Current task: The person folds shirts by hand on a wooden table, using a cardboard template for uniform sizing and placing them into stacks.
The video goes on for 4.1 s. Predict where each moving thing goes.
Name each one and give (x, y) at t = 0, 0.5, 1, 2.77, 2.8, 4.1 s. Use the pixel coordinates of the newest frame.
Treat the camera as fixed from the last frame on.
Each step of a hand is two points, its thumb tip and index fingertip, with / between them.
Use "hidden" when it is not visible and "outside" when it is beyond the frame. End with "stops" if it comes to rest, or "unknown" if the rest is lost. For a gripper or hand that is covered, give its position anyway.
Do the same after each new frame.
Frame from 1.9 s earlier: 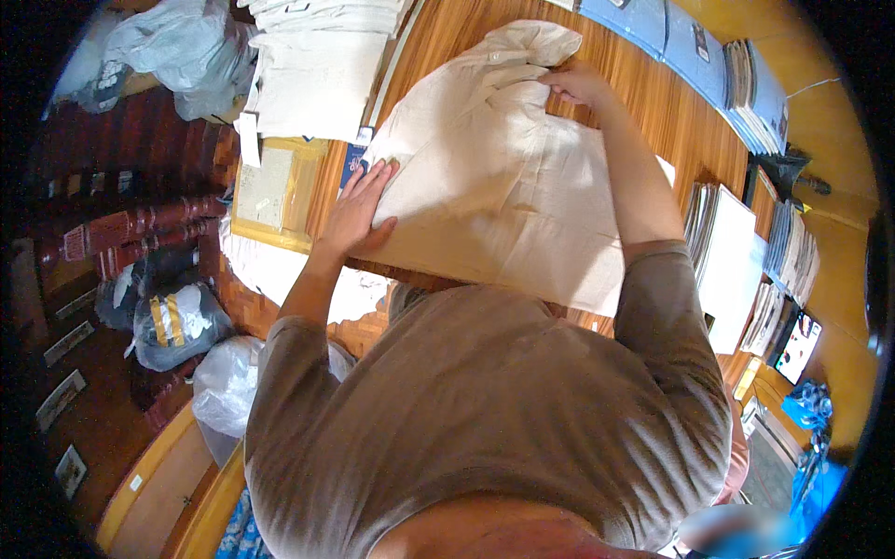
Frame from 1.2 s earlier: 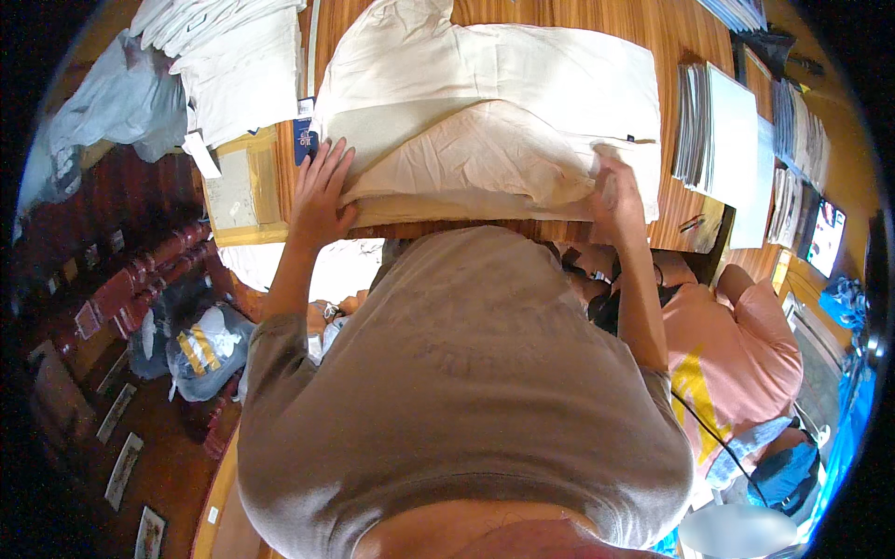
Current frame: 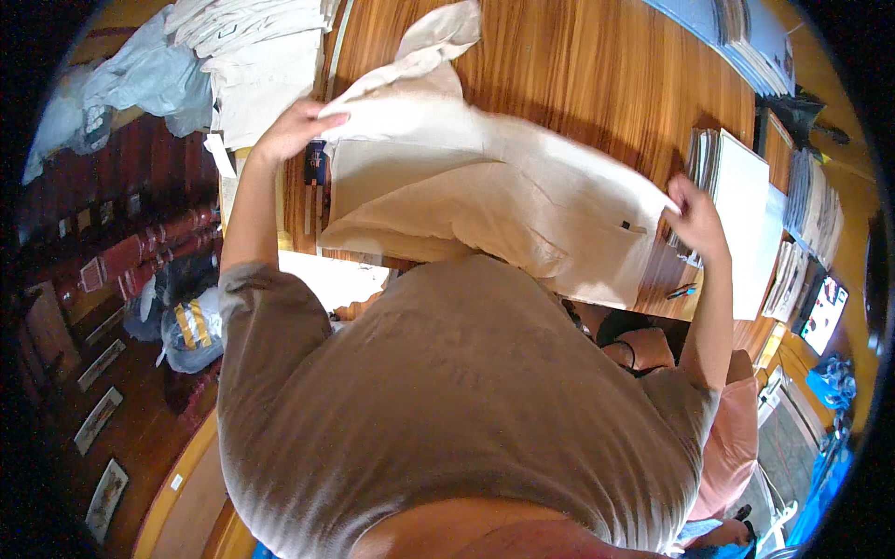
cream shirt: (489, 189) (478, 211) (461, 208) (515, 192) (519, 189) (530, 185)
thin cardboard template sheet: (371, 170) (371, 170) (371, 170) (371, 170) (371, 170) (507, 147)
left hand: (351, 124)/(349, 130) (353, 221)/(358, 208) (367, 215)/(352, 155) (469, 191)/(487, 151) (470, 180)/(492, 141) (500, 218)/(517, 199)
right hand: (667, 210)/(674, 200) (622, 296)/(626, 287) (476, 110)/(460, 97) (624, 253)/(653, 240) (622, 253)/(653, 242) (593, 192)/(598, 176)

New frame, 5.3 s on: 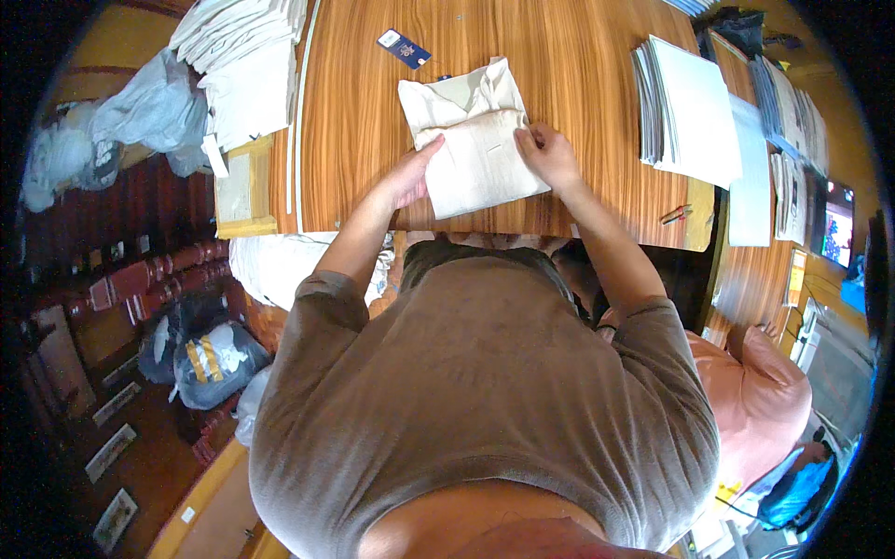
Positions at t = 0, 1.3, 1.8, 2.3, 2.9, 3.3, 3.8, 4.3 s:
cream shirt: (473, 147) (517, 163) (510, 158) (510, 34) (495, 142) (494, 146) stops
thin cardboard template sheet: (456, 92) hidden (469, 199) (505, 96) (504, 194) (497, 195) (497, 195) hidden
left hand: (440, 135)/(456, 150) (495, 124)/(473, 117) (466, 132)/(463, 129) (454, 42)/(447, 36) (451, 166)/(447, 169) (444, 166)/(442, 169) (445, 184)/(434, 188) (438, 181)/(428, 179)
right hand: (517, 136)/(527, 136) (553, 196)/(553, 210) (548, 172)/(546, 183) (577, 46)/(581, 58) (548, 161)/(552, 157) (553, 170)/(551, 164) (547, 175)/(546, 169) (556, 178)/(559, 170)

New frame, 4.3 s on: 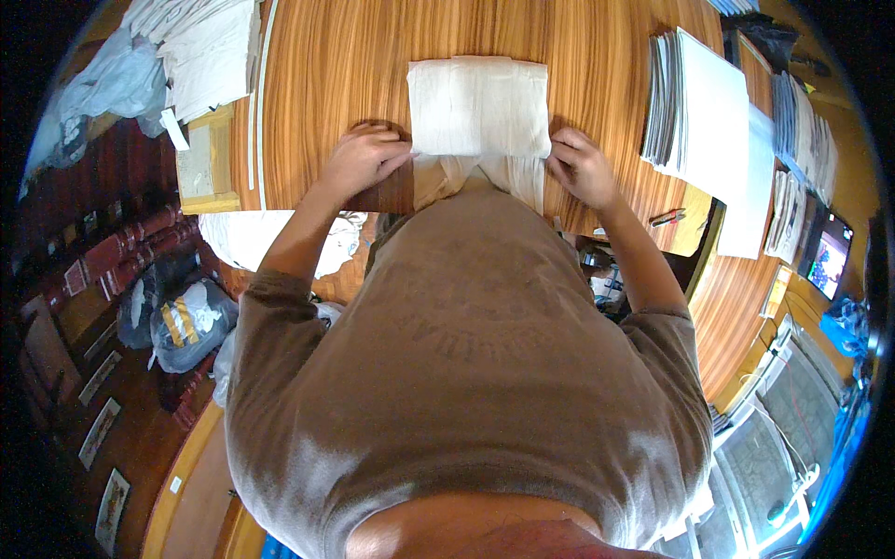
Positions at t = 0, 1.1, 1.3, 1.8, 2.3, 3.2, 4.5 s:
cream shirt: (478, 123) (480, 130) (480, 129) (480, 132) (479, 131) (476, 132) (486, 147)
left hand: (411, 155)/(401, 152) (416, 205)/(417, 194) (411, 204)/(415, 194) (412, 213)/(414, 204) (415, 215)/(413, 213) (474, 205)/(476, 142) (447, 201)/(462, 178)
right hand: (543, 160)/(548, 153) (545, 207)/(550, 201) (542, 212)/(548, 204) (544, 216)/(548, 210) (546, 228)/(547, 222) (472, 152)/(483, 110) (565, 201)/(568, 191)

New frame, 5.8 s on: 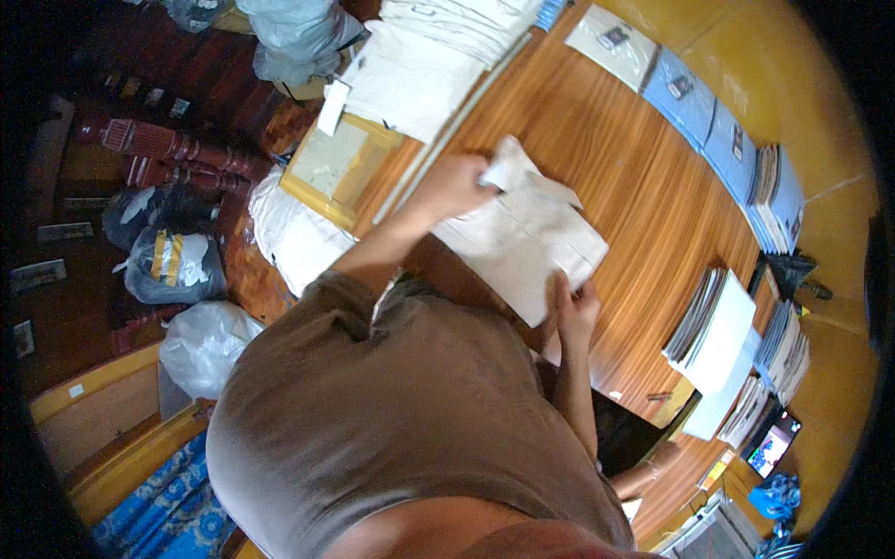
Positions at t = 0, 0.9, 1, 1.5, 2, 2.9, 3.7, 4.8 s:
cream shirt: (524, 231) (411, 85) stops
cream shirt: hidden (299, 247) (299, 247) (298, 248) (253, 297) (197, 382) (213, 409) (324, 468)
left hand: (499, 188)/(484, 177) (380, 329)/(380, 326) (375, 373)/(375, 371) (331, 434)/(332, 432) (253, 366)/(251, 360) (193, 382)/(190, 374) (200, 381)/(205, 364) (290, 387)/(308, 367)
right hand: (559, 272)/(561, 272) (396, 327)/(401, 332) (387, 305)/(390, 310) (327, 272)/(327, 263) (271, 280)/(277, 270) (216, 351)/(218, 349) (260, 379)/(256, 353) (556, 454)/(569, 414)

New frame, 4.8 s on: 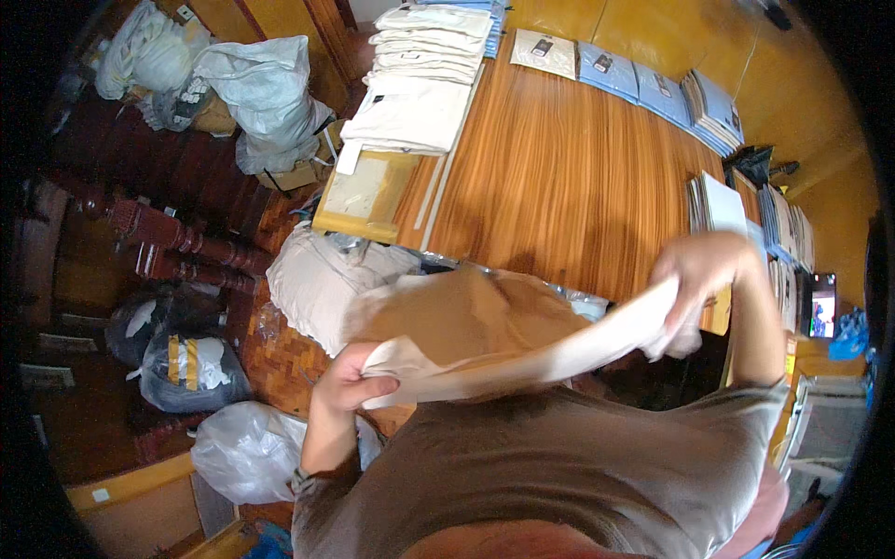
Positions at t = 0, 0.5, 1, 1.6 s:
cream shirt: (489, 335) (584, 184) (597, 211) (590, 220)
left hand: (382, 373)/(398, 347) (488, 213)/(476, 210) (464, 252)/(464, 226) (550, 162)/(547, 141)
right hand: (663, 320)/(652, 291) (610, 208)/(615, 184) (635, 304)/(660, 270) (636, 225)/(646, 211)

